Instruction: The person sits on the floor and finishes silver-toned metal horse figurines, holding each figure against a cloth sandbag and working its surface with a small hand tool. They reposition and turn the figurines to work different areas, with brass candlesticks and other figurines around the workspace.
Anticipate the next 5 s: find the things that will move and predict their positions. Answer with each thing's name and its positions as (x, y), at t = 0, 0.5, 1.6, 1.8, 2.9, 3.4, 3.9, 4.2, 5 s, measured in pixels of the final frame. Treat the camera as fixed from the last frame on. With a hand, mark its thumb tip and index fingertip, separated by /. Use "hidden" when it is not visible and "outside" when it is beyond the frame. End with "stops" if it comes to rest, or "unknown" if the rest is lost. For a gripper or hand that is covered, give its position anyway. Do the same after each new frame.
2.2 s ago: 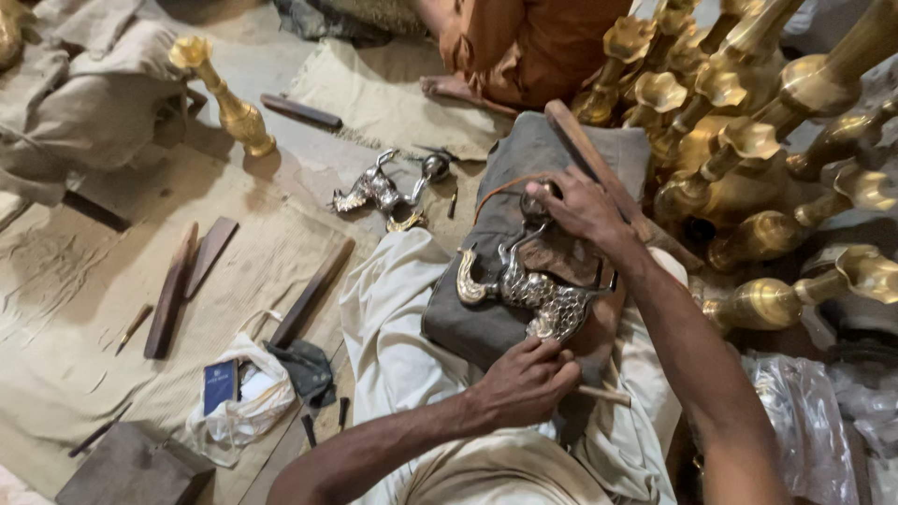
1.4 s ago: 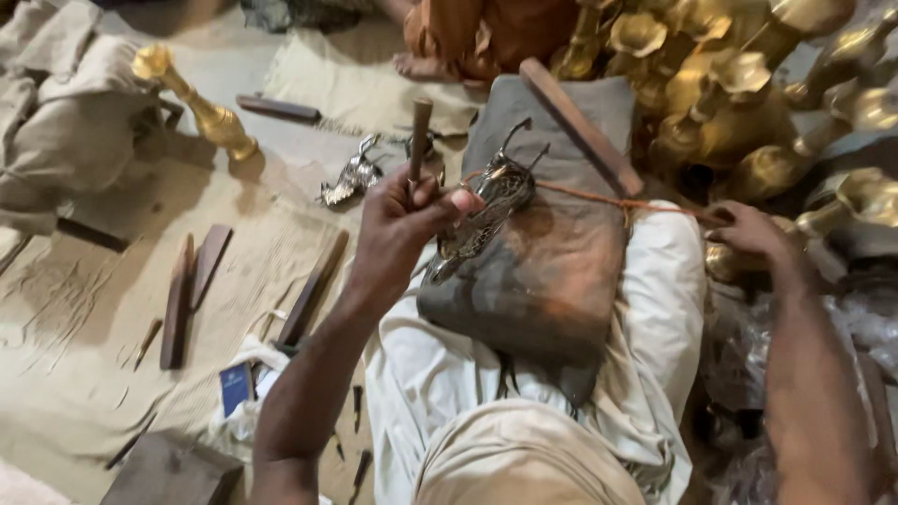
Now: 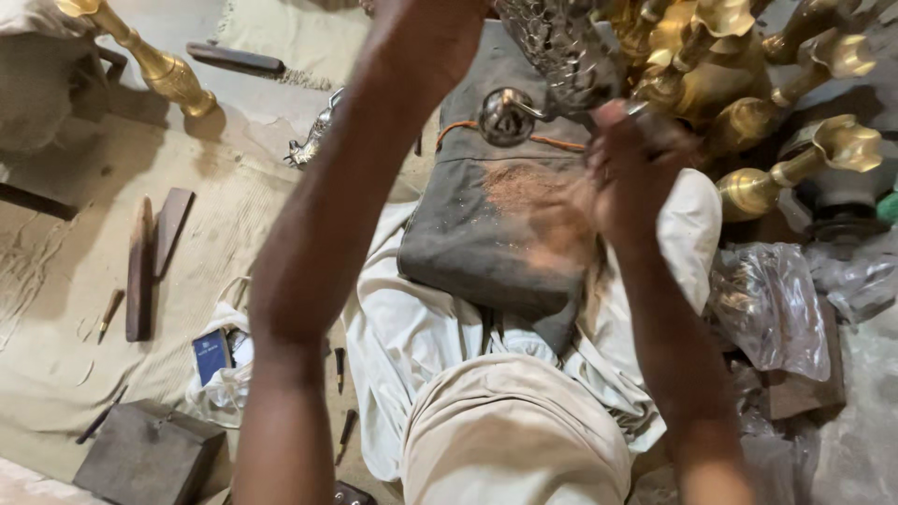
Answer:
engraved silver horse figurine: (564, 56) (522, 72) outside outside outside outside stops
smooth dark silver horse figurine: hidden hidden (760, 297) (760, 297) (760, 297) (760, 297) (787, 324) (859, 404) outside
clear plastic bag: (772, 309) (772, 309) (772, 309) (772, 309) (772, 309) (772, 309) (785, 318) (870, 410) outside
small metal chisel: hidden hidden (390, 75) (389, 76) (371, 135) (361, 132) (356, 132) (351, 135) (347, 135)
right hand: (615, 115)/(610, 137) (656, 65)/(639, 97) (879, 402)/(892, 421) (879, 490)/outside outside (725, 401)/(729, 403) (853, 318)/(859, 302) outside outside

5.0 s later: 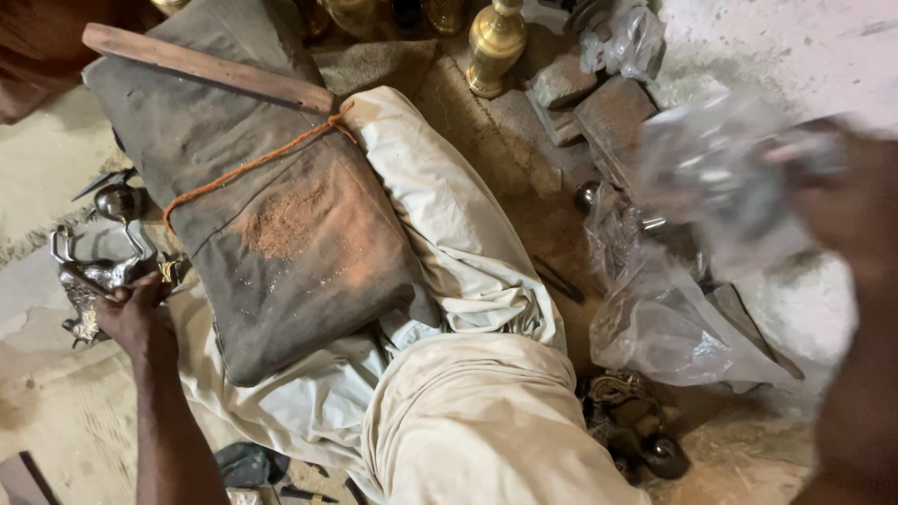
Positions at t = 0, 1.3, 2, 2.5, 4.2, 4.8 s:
smooth dark silver horse figurine: (730, 175) (769, 135) (792, 91) (727, 42) hidden (668, 96)
clear plastic bag: (723, 175) (759, 133) (776, 117) (765, 60) (708, 41) (687, 83)
small metal chisel: (95, 286) (574, 36) (626, 13) outside hidden (623, 46)
left hand: (150, 265)/(121, 278) (532, 116)/(550, 87) (642, 84)/(643, 24) (623, 39)/outside (624, 82)/(624, 56) (639, 118)/(651, 82)
right hand: (750, 180)/(754, 177) (834, 90)/(850, 75) outside (779, 129)/(774, 122) (740, 42)/(737, 11) (660, 105)/(676, 75)

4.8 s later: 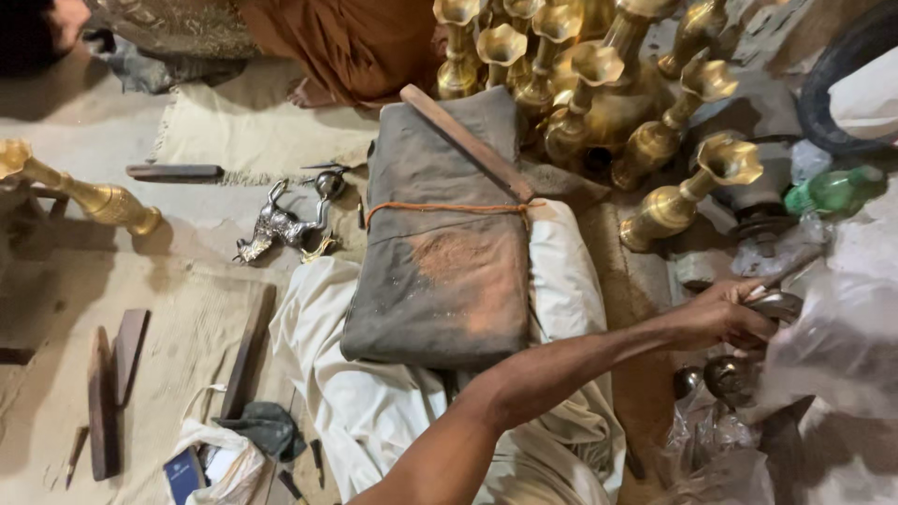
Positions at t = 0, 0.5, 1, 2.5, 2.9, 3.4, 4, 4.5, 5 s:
smooth dark silver horse figurine: (821, 330) (847, 284) outside (676, 291) (762, 303) (735, 319) (762, 324) (786, 306) (724, 278)
clear plastic bag: (842, 330) outside hidden hidden hidden hidden hidden hidden hidden
flat wooden striking stick: (467, 143) (467, 143) (467, 143) (467, 143) (467, 143) (467, 143) (501, 252) (788, 464) (741, 411)
small metal chisel: (789, 269) (706, 223) (803, 246) (659, 266) (822, 285) (828, 364) (855, 373) (859, 302) (691, 238)
left hand: (782, 334)/(805, 311) (718, 284)/(718, 267) (804, 316)/(812, 291) (649, 314)/(641, 283) (740, 307)/(779, 275) (792, 383)/(796, 338) (801, 395)/(818, 336) (762, 308)/(816, 286) (695, 296)/(686, 252)
right hand: (805, 335)/(830, 318) outside outside (600, 446)/(613, 410) (601, 451)/(615, 426) (535, 316)/(546, 290) (540, 348)/(554, 314) (730, 475)/(718, 466) (709, 431)/(712, 426)

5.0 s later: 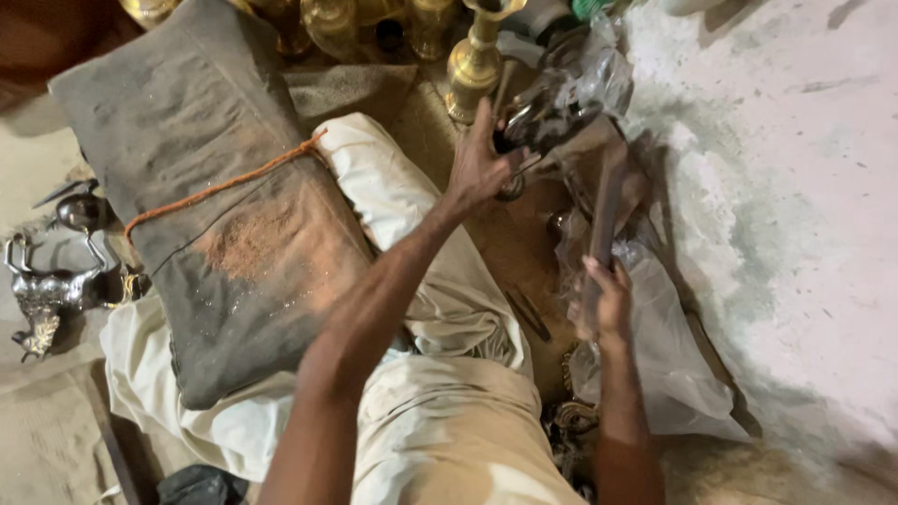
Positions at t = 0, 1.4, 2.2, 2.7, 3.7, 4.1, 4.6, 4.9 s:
smooth dark silver horse figurine: (544, 119) (535, 136) (536, 139) (536, 140) (559, 160) (557, 153) (575, 138) (565, 111)
flat wooden striking stick: (603, 231) (565, 267) (572, 250) (571, 259) (546, 281) (548, 270) (563, 256) (604, 230)
small metal chisel: (501, 91) (483, 137) (481, 136) (483, 136) hidden hidden (639, 133) (517, 98)
left hand: (527, 150)/(503, 108) (525, 171)/(497, 154) (525, 170)/(499, 146) (526, 171)/(498, 156) (607, 201)/(622, 180) (598, 207)/(615, 174) (592, 169)/(609, 118) (541, 155)/(515, 130)
right hand: (587, 261)/(589, 253) (552, 268)/(560, 265) (549, 278)/(562, 260) (552, 281)/(565, 267) (543, 275)/(529, 277) (545, 273)/(532, 274) (553, 265)/(550, 265) (563, 258)/(568, 248)

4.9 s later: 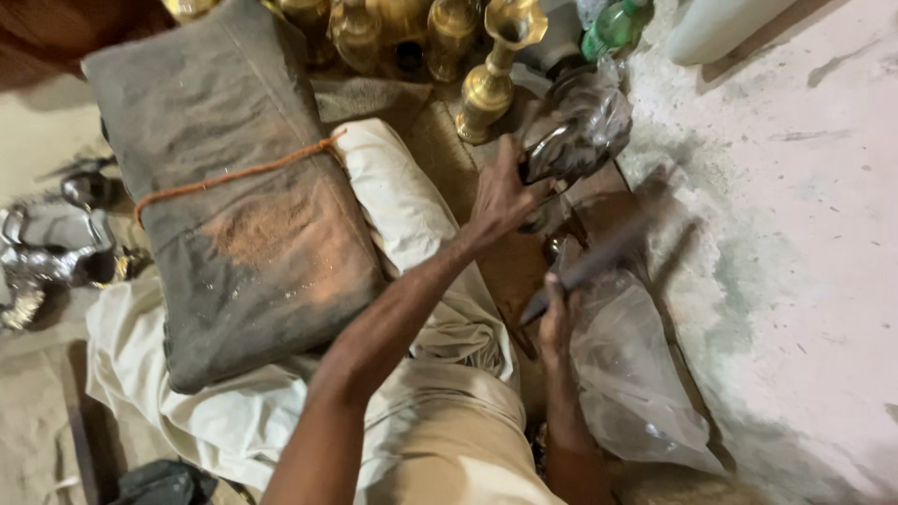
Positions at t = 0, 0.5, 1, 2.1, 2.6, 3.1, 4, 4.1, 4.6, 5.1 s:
smooth dark silver horse figurine: (568, 140) (550, 150) (551, 153) (553, 163) (555, 164) (554, 164) (609, 170) (606, 167) (626, 161) (569, 126)
flat wooden striking stick: (596, 255) (552, 275) (559, 278) (553, 290) (554, 298) (553, 297) (531, 305) (535, 309) (608, 288) (549, 270)
small metal chisel: (525, 123) (490, 153) (493, 153) (503, 157) (506, 161) (496, 157) (690, 215) (686, 220) (593, 174) (478, 118)
left hand: (543, 179)/(520, 153) (538, 186)/(498, 173) (540, 188)/(503, 173) (540, 197)/(506, 177) (543, 200)/(507, 179) (540, 194)/(505, 176) (676, 207)/(683, 203) (678, 214)/(676, 207) (627, 184)/(642, 176) (544, 165)/(502, 117)
right hand: (556, 279)/(561, 271) (538, 284)/(535, 279) (543, 289)/(540, 284) (539, 299)/(532, 290) (535, 305)/(536, 291) (534, 308)/(539, 292) (545, 294)/(528, 299) (541, 298)/(527, 298) (577, 297)/(572, 295) (531, 288)/(531, 288)

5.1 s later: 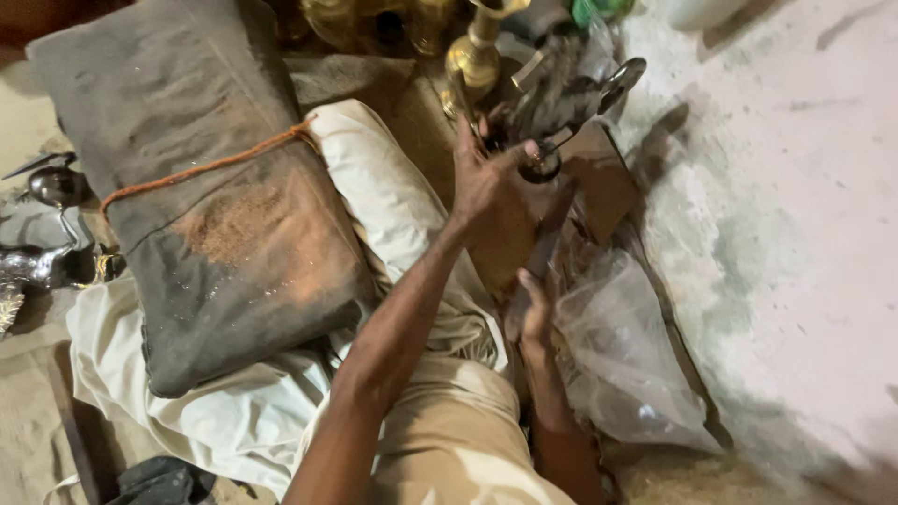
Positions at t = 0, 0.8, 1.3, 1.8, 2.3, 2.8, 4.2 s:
smooth dark silver horse figurine: (558, 101) (541, 85) (544, 85) (548, 85) (605, 116) (579, 128) (551, 75)
flat wooden striking stick: (543, 252) (556, 259) (562, 263) (583, 251) (577, 261) (542, 273) (572, 253)
small metal chisel: (462, 95) (438, 90) (432, 84) (431, 80) (692, 94) hidden (460, 101)
left hand: (534, 144)/(488, 93) (515, 136)/(470, 83) (511, 134)/(471, 88) (508, 132)/(467, 83) (628, 136)/(678, 129) (609, 178)/(624, 163) (488, 130)/(478, 118)
right hand: (524, 271)/(524, 272) (528, 279)/(530, 277) (531, 288)/(542, 272) (535, 289)/(546, 271) (555, 278)/(541, 271) (538, 283)/(525, 280) (530, 288)/(544, 270)

